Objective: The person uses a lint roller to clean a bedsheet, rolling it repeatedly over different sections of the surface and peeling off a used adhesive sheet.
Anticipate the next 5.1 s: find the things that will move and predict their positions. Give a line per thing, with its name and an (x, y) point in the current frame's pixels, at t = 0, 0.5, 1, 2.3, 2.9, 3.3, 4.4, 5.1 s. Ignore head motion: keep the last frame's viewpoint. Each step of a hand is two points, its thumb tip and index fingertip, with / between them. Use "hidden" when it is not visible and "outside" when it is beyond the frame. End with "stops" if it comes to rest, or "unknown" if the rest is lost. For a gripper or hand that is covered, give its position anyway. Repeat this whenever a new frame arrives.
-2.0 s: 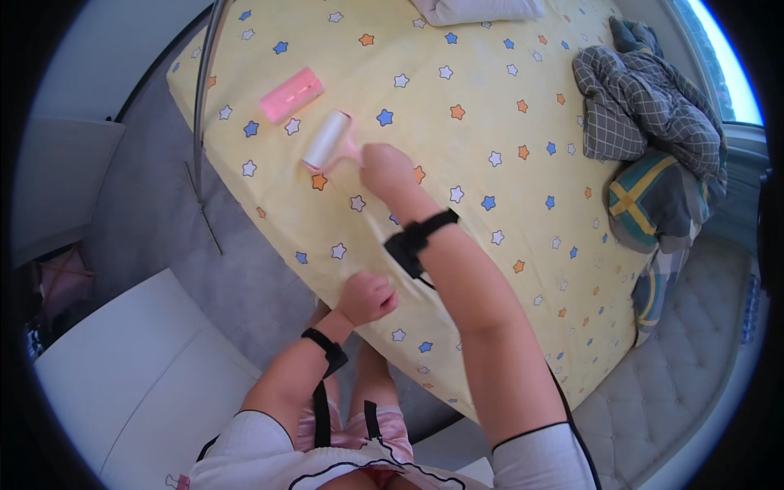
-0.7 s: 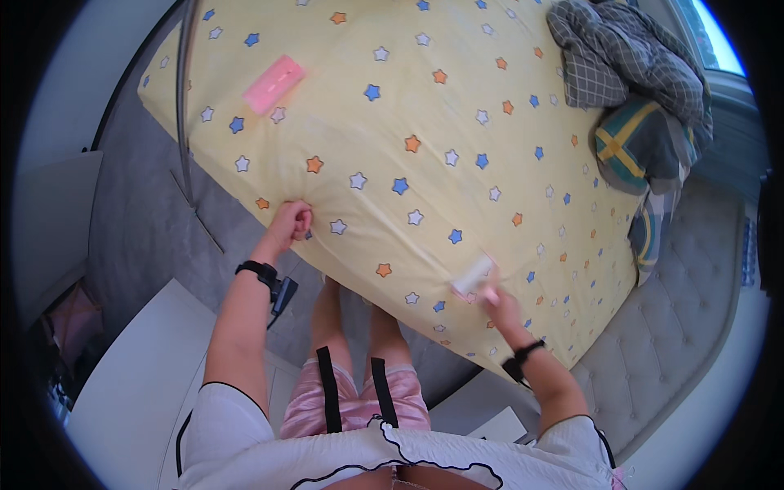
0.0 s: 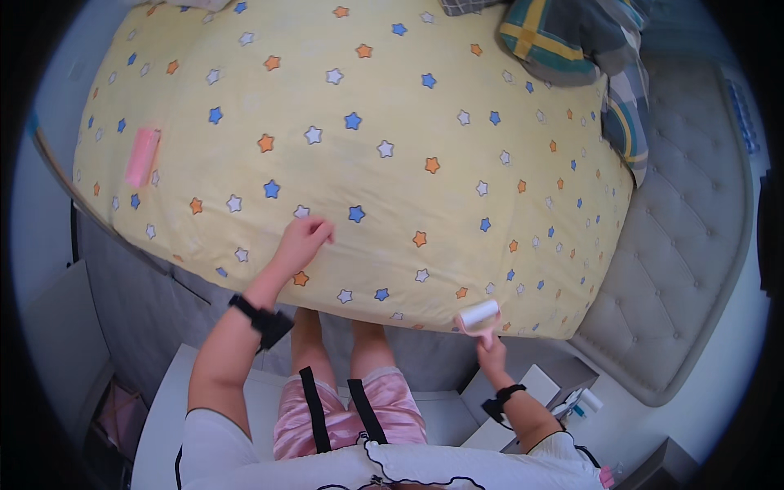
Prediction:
pink-handled lint roller: (480, 320) (462, 179) (464, 73) (537, 125) (491, 196) (475, 216) (558, 181) (553, 263)
left hand: (324, 220)/(325, 235) (353, 137)/(353, 151) (355, 140)/(356, 153) (344, 148)/(347, 161) (342, 148)/(344, 162) (342, 145)/(347, 157) stops
right hand: (478, 335)/(481, 329) (446, 213)/(446, 210) (455, 114)/(451, 118) (525, 140)/(511, 144) (485, 209)/(464, 222) (475, 223)/(452, 223) (530, 197)/(525, 202) (516, 254)/(517, 258)

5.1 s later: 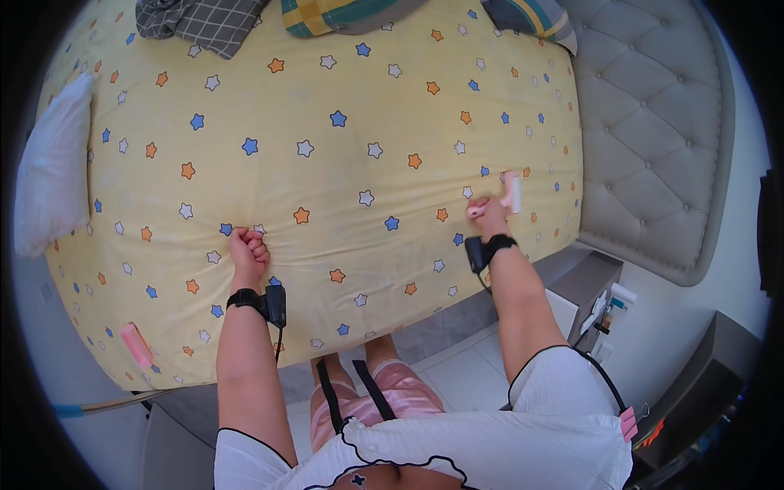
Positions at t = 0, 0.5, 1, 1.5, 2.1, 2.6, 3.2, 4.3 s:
pink-handled lint roller: (506, 196) (404, 252) (355, 323) (455, 233) (495, 237) (512, 234) (423, 287) (230, 291)
left hand: (244, 227)/(250, 237) (240, 229)/(246, 238) (238, 226)/(245, 236) (236, 226)/(241, 235) (236, 223)/(239, 233) (231, 227)/(236, 235) (233, 224)/(236, 233) (212, 321)/(223, 342)
right hand: (463, 206)/(464, 211) (393, 264)/(386, 271) (342, 337)/(345, 328) (433, 241)/(425, 251) (466, 241)/(463, 246) (484, 241)/(477, 248) (393, 297)/(387, 307) (274, 291)/(276, 289)

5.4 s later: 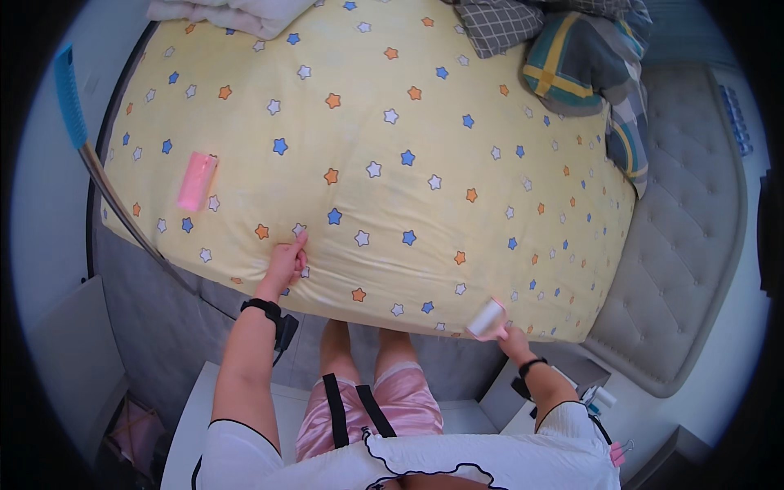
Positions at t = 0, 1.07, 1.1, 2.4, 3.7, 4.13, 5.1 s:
pink-handled lint roller: (489, 321) (356, 148) (338, 119) (461, 324) (564, 439) (565, 378) (535, 373)
pink lint roller cover: (197, 181) (197, 181) (197, 181) (197, 181) (197, 181) (197, 181) (297, 223)
left hand: (303, 233)/(298, 264) (311, 233)/(308, 264) (312, 232)/(308, 264) (295, 230)/(297, 260) (577, 436)/(575, 418) (360, 239)/(348, 229) (299, 235)/(289, 228)
right hand: (490, 328)/(492, 325) (369, 178)/(364, 169) (356, 157)/(353, 151) (469, 345)/(471, 343) (565, 447)/(573, 442) (572, 405)/(579, 403) (547, 398)/(554, 397)

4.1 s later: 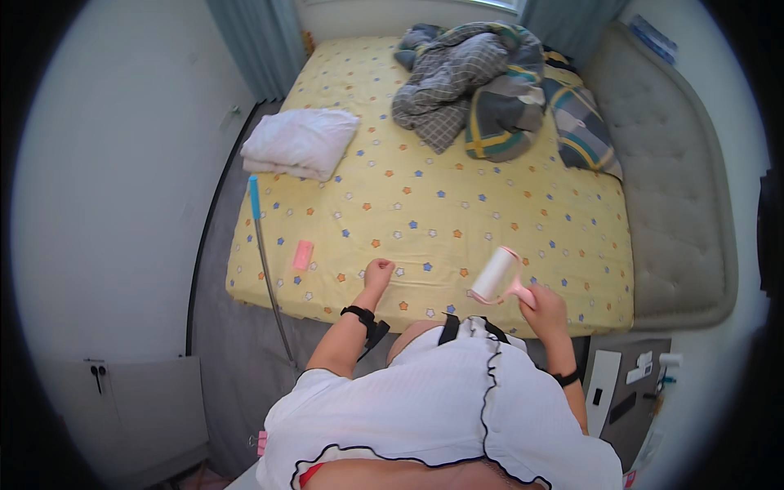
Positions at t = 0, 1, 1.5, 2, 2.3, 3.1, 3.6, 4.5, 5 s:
pink-handled lint roller: (500, 277) (513, 305) (512, 309) (487, 267) (470, 229) (486, 235) (495, 241) (492, 247) (481, 236)
pink lint roller cover: (303, 255) (365, 269) (378, 276) (422, 260) (445, 219) (467, 224) (483, 225) (482, 232) (457, 224)
left hand: (396, 263)/(391, 262) (369, 280)/(363, 279) (368, 278)/(367, 274) (417, 257)/(427, 256) (440, 205)/(464, 209) (462, 211)/(481, 223) (482, 216)/(492, 222) (483, 220)/(495, 231) (446, 206)/(467, 224)
right hand: (525, 300)/(533, 299) (530, 321)/(538, 320) (530, 326)/(538, 324) (509, 288)/(517, 286) (502, 256)/(509, 251) (512, 263)/(521, 257) (519, 268)/(529, 264) (510, 273)/(521, 271) (503, 272)/(510, 272)

